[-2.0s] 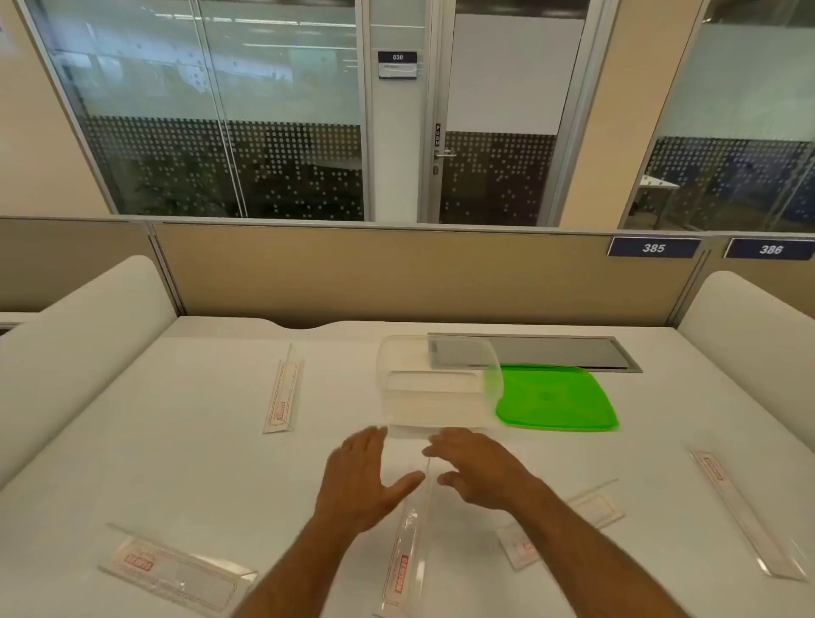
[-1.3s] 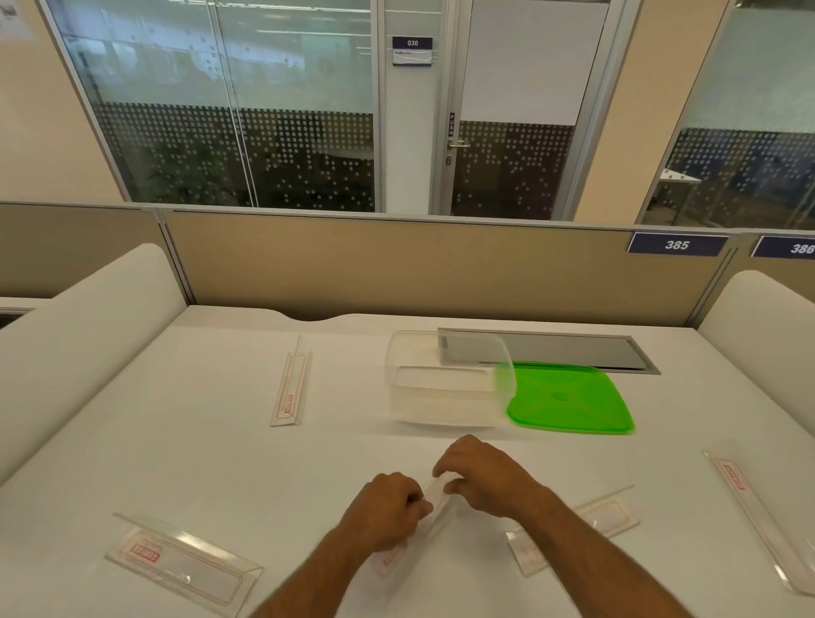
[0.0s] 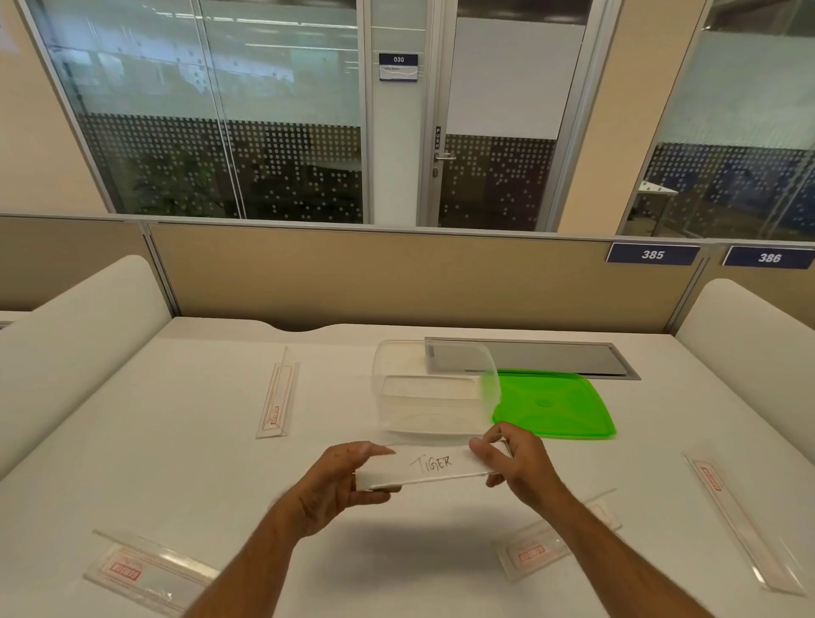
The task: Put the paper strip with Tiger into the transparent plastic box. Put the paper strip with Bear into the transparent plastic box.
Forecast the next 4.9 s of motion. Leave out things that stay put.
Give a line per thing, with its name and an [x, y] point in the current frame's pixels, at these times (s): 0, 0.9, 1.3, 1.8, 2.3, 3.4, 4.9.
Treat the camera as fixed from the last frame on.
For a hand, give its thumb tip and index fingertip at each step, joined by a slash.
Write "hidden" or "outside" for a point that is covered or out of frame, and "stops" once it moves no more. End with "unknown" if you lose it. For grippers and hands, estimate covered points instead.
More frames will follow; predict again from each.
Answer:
Tiger paper strip in clear holder: [430, 464] [443, 384] [432, 367] [430, 386] stops
Bear paper strip in clear holder: [276, 398] [276, 398] [276, 398] [276, 398] [276, 398] [276, 398] [310, 374]
left hand: [377, 445]/[395, 453] [401, 380]/[401, 368] [400, 366]/[402, 349] [393, 379]/[395, 370] [395, 381]/[398, 370] [291, 368]/[251, 342] [301, 358]/[306, 363]
right hand: [472, 444]/[485, 452] [471, 405]/[479, 375] [456, 382]/[461, 360] [460, 392]/[460, 375] [461, 393]/[460, 379] [305, 379]/[304, 338] [341, 366]/[335, 345]

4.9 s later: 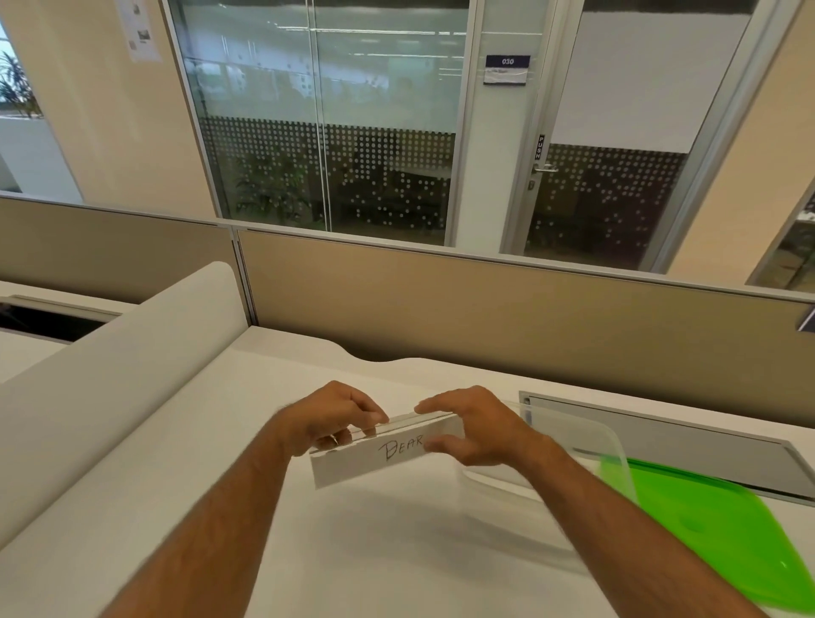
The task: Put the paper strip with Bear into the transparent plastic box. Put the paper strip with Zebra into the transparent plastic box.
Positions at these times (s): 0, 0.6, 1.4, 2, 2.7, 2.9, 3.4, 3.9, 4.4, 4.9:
Bear paper strip in clear holder: [388, 449] [481, 432] [553, 454] [540, 466] [542, 468] [543, 475] stops
left hand: [379, 422]/[385, 429] [445, 402]/[448, 422] [509, 453]/[508, 422] [499, 454]/[500, 436] [525, 451]/[517, 418] [547, 446]/[521, 391] [578, 510]/[525, 423] outside/[596, 508] outside outside
right hand: [428, 444]/[422, 410] [521, 426]/[531, 426] [580, 468]/[580, 443] [568, 472]/[575, 457] [555, 462]/[559, 434] [561, 453]/[570, 409] [608, 518]/[632, 450] outside/[758, 552] outside outside

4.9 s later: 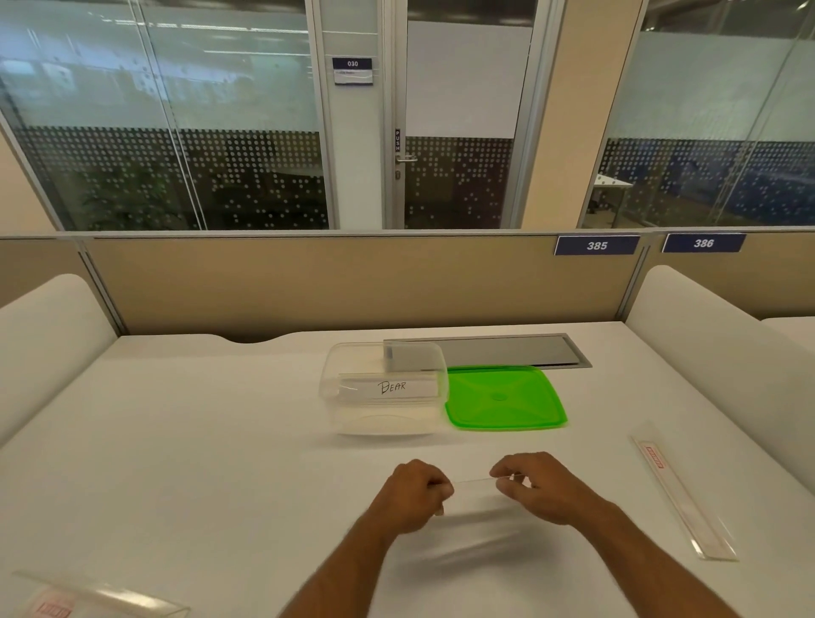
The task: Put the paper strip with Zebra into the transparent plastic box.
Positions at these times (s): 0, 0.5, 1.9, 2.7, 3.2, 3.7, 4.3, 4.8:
Zebra paper strip in clear holder: [471, 499] [469, 484] [469, 432] [424, 418] [398, 379] [387, 386] [388, 415] [385, 414]
left hand: [447, 491]/[450, 498] [401, 430]/[431, 482] [429, 458]/[421, 428] [382, 432]/[381, 406] [360, 384]/[363, 357] [353, 389]/[359, 367] [352, 399]/[359, 390] [357, 403]/[362, 387]
right hand: [497, 484]/[492, 478] [465, 475]/[484, 491] [455, 433]/[455, 417] [459, 420]/[467, 398] [423, 392]/[434, 362] [417, 393]/[426, 373] [421, 400]/[421, 394] [415, 401]/[410, 386]

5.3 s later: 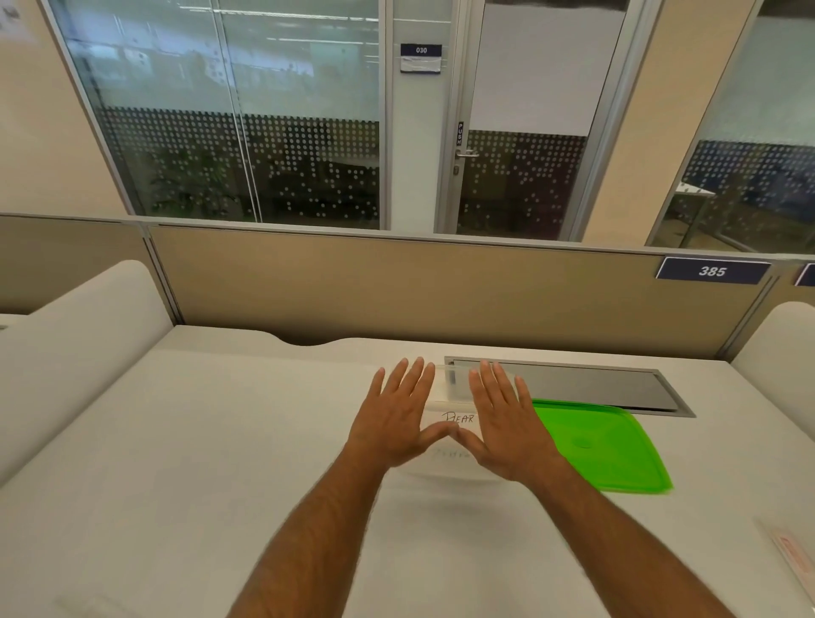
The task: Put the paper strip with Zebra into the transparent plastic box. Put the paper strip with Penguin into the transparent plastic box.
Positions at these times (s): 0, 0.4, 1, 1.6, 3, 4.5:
Penguin paper strip in clear holder: [97, 607] [97, 607] [97, 607] outside [335, 605] [440, 504]
left hand: [454, 424]/[429, 366] [427, 468]/[398, 394] [286, 532]/[258, 452] outside/[152, 603] [309, 509]/[306, 548] [386, 549]/[389, 496]
right hand: [451, 426]/[475, 371] [428, 469]/[459, 404] [283, 570]/[316, 474] outside [360, 615]/[381, 617] [470, 489]/[479, 463]

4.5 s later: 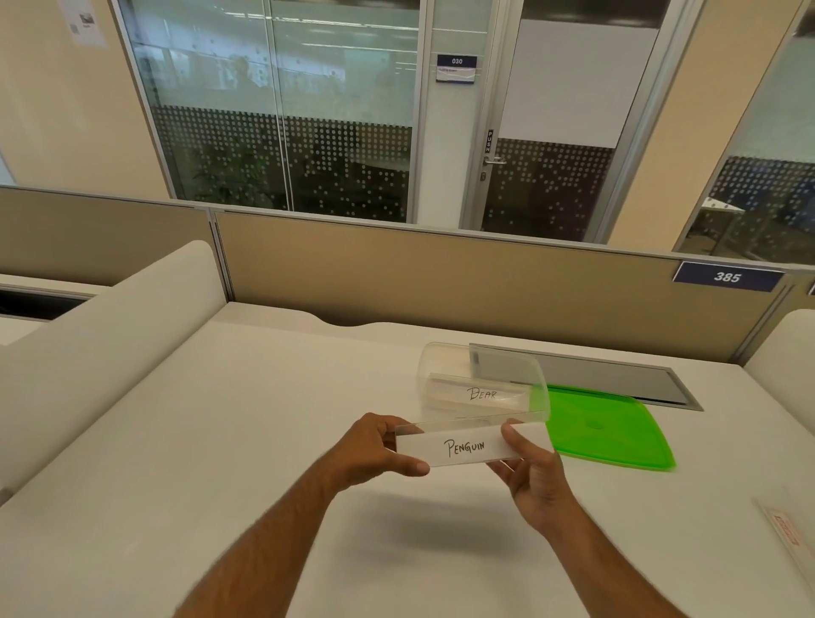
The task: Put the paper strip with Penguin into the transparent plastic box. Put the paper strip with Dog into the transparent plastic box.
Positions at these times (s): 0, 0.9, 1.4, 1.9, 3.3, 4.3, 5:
Penguin paper strip in clear holder: [471, 446] [492, 372] [481, 389] [476, 410] [475, 423] stops
left hand: [428, 473]/[427, 439] [453, 387]/[448, 359] [448, 390]/[450, 369] [440, 402]/[446, 384] [495, 388]/[465, 336] [667, 474]/[641, 400] [781, 542]/[814, 498]
right hand: [497, 435]/[505, 418] [525, 380]/[532, 363] [509, 402]/[519, 389] [515, 414]/[515, 406] [504, 390]/[531, 347] [693, 483]/[737, 449] outside

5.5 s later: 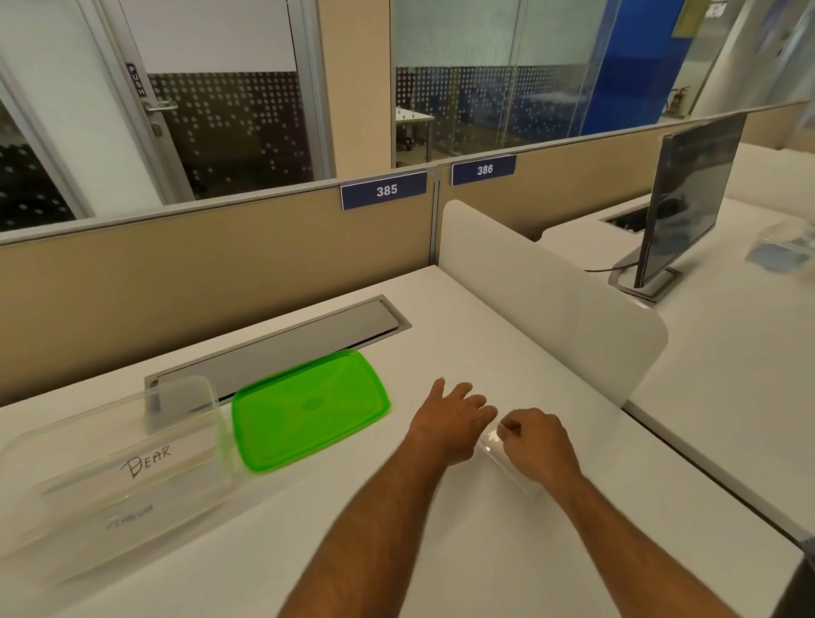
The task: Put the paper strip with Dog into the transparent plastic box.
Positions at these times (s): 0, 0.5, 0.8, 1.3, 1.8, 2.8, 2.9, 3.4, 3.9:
Dog paper strip in clear holder: [507, 459] [466, 454] [446, 463] [339, 480] [229, 513] [101, 441] [109, 445] [126, 462] [125, 462]
left hand: [468, 429]/[489, 403] [455, 478]/[455, 418] [404, 473]/[422, 421] [320, 508]/[317, 470] [196, 548]/[203, 521] [65, 465]/[66, 428] [73, 466]/[74, 431] [95, 486]/[90, 452] [94, 487]/[87, 458]
right hand: [508, 430]/[501, 437] [475, 430]/[471, 440] [447, 437]/[439, 444] [380, 472]/[371, 454] [283, 502]/[287, 473] [164, 427]/[159, 397] [170, 428]/[167, 401] [191, 428]/[191, 416] [192, 428]/[189, 418]

